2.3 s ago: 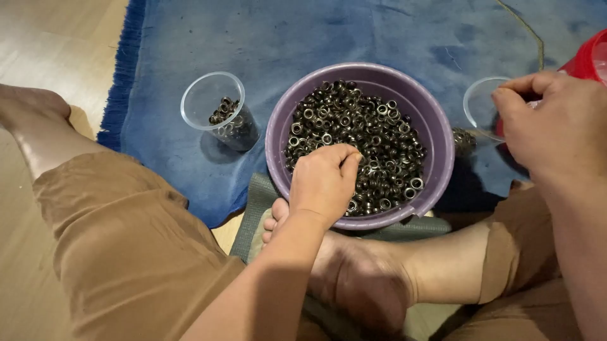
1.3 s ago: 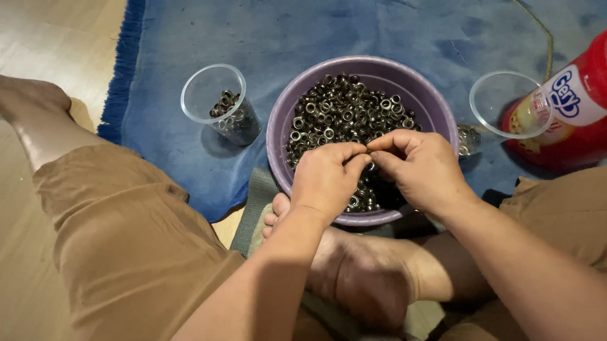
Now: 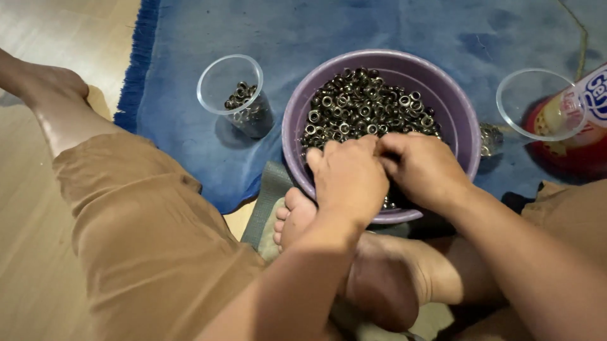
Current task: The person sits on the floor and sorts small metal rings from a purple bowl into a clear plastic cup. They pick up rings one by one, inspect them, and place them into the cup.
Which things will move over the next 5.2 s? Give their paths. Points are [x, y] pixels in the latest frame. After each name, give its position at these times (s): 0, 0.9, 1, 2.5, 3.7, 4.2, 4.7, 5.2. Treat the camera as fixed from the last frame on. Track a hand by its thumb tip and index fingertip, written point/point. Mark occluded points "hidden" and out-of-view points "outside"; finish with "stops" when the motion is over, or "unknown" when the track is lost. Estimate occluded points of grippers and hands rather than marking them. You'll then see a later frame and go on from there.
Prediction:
small metal ring: hidden hidden hidden [382, 147] [530, 88] hidden hidden hidden
small metal ring: hidden hidden hidden hidden hidden [379, 151] [513, 91] hidden
left hand: [374, 158]/[378, 157] [389, 170]/[374, 169] [387, 170]/[369, 169] [379, 155]/[381, 143] [365, 159]/[373, 150] [371, 159]/[377, 153] [372, 159]/[376, 164] [384, 154]/[386, 156]
right hand: [377, 163]/[374, 157] [452, 114]/[432, 102] [493, 92]/[474, 82] [385, 151]/[379, 139] [541, 84]/[534, 73] [389, 159]/[376, 148] [532, 93]/[512, 81] [416, 141]/[405, 126]

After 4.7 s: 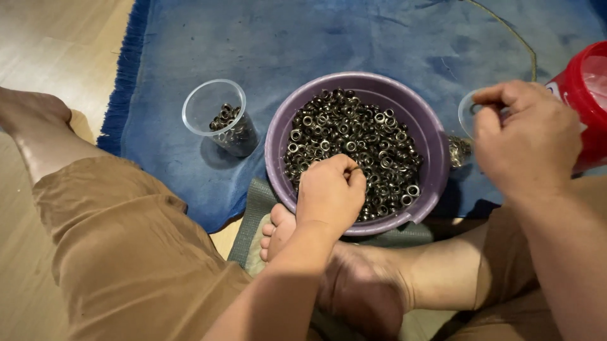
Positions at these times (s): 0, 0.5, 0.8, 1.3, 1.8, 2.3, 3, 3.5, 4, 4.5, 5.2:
small metal ring: hidden [367, 164] [360, 160] [214, 124] hidden hidden hidden hidden hidden hidden hidden
small metal ring: hidden hidden hidden hidden hidden [375, 153] [367, 162] [366, 158] [488, 112] hidden hidden
left hand: [355, 173]/[358, 178] [366, 168]/[368, 170] [355, 162]/[359, 162] [222, 122]/[213, 121] [338, 177]/[336, 183] [362, 163]/[368, 160] [358, 170]/[358, 151] [361, 164]/[370, 146] [356, 179]/[353, 183] [365, 179]/[356, 180] [355, 186]/[347, 184]
right hand: [492, 110]/[474, 99] [393, 155]/[383, 142] [365, 167]/[355, 156] [346, 190]/[337, 182] [346, 187]/[347, 183] [379, 160]/[377, 158] [374, 165]/[372, 160] [374, 164]/[371, 162] [494, 111]/[500, 120] [504, 110]/[499, 101] [368, 186]/[358, 169]

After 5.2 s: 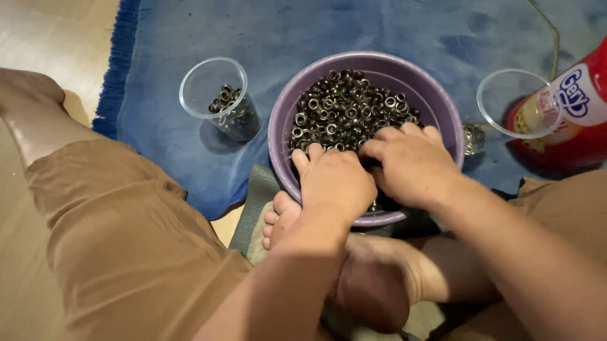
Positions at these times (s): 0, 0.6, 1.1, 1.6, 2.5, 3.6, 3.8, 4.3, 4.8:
small metal ring: hidden [369, 141] [369, 143] [509, 92] hidden hidden hidden hidden hidden
left hand: [361, 173]/[352, 170] [349, 145]/[355, 142] [366, 146]/[369, 145] [368, 168]/[367, 174] [360, 149]/[365, 145] [362, 157]/[357, 145] [367, 166]/[368, 141] [359, 149]/[350, 121] [363, 150]/[356, 135]
right hand: [374, 172]/[364, 155] [375, 144]/[369, 138] [375, 146]/[367, 140] [528, 94]/[518, 91] [372, 151]/[365, 139] [377, 148]/[372, 148] [373, 155]/[367, 153] [378, 152]/[372, 141] [374, 153]/[373, 151]

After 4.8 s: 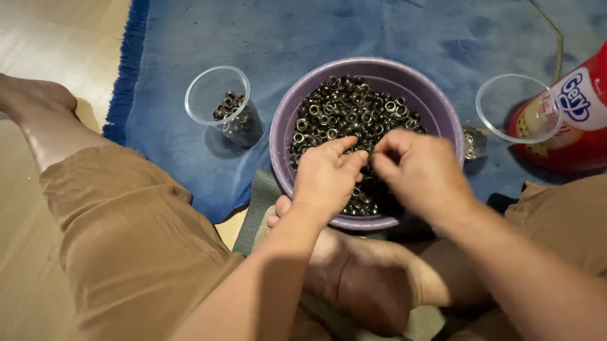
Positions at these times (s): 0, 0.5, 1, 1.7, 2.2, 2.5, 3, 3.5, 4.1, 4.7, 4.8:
small metal ring: [373, 153] [496, 110] hidden hidden hidden hidden hidden hidden hidden hidden hidden
left hand: [363, 154]/[357, 139] [362, 178]/[358, 172] [362, 173]/[369, 180] [365, 161]/[354, 152] [362, 176]/[351, 164] [367, 173]/[351, 149] [356, 159]/[346, 137] [360, 152]/[354, 130] [337, 140]/[351, 130] [349, 147]/[344, 121] [364, 159]/[359, 140]
right hand: [374, 158]/[373, 156] [513, 116]/[511, 114] [427, 120]/[427, 114] [387, 153]/[376, 141] [372, 177]/[365, 151] [369, 175]/[364, 139] [358, 159]/[359, 127] [366, 145]/[361, 114] [402, 115]/[398, 106] [378, 148]/[371, 113] [373, 150]/[364, 130]

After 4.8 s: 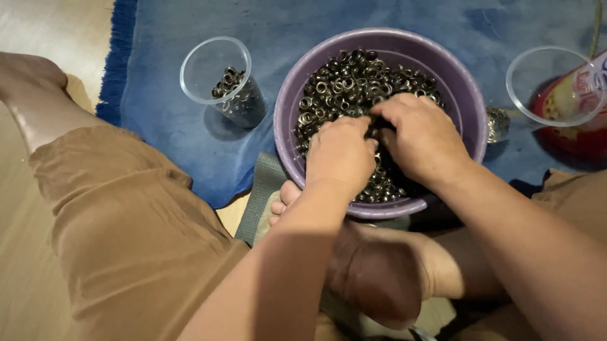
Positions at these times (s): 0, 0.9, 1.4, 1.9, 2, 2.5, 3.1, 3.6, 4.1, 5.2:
small metal ring: hidden [388, 100] [376, 113] [370, 118] [369, 116] hidden hidden hidden hidden hidden
small metal ring: hidden hidden hidden hidden hidden hidden [379, 120] [380, 108] [382, 108] [252, 75]
left hand: [373, 143]/[367, 122] [349, 109]/[354, 109] [374, 116]/[372, 118] [368, 126]/[370, 113] [368, 124]/[368, 113] [297, 81]/[287, 76] [382, 131]/[375, 116] [374, 114]/[380, 108] [377, 111]/[383, 104] [246, 81]/[253, 73]
right hand: [383, 133]/[374, 112] [394, 103]/[387, 97] [377, 116]/[369, 103] [375, 122]/[370, 109] [377, 122]/[373, 107] [384, 116]/[385, 104] [383, 106]/[382, 99] [387, 107]/[389, 90] [385, 110]/[395, 92] [511, 47]/[509, 30]

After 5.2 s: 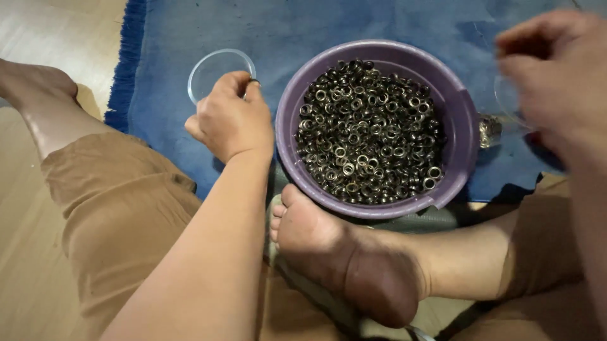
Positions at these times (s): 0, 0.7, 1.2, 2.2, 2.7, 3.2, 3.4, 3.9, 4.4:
small metal ring: hidden hidden [395, 130] [393, 133] [392, 130] [365, 129] hidden hidden hidden
left hand: [249, 88]/[255, 81] [303, 93]/[307, 91] [387, 136]/[390, 134] [401, 147]/[395, 122] [385, 136]/[388, 133] [364, 134]/[369, 117] [359, 127]/[368, 116] [223, 90]/[225, 82] [392, 147]/[380, 123]
right hand: [499, 56]/[497, 40] [425, 105]/[403, 87] [413, 137]/[400, 133] [399, 128]/[399, 121] [397, 131]/[394, 119] [439, 92]/[418, 87] [407, 134]/[398, 121] [365, 182]/[355, 167] [390, 123]/[382, 120]

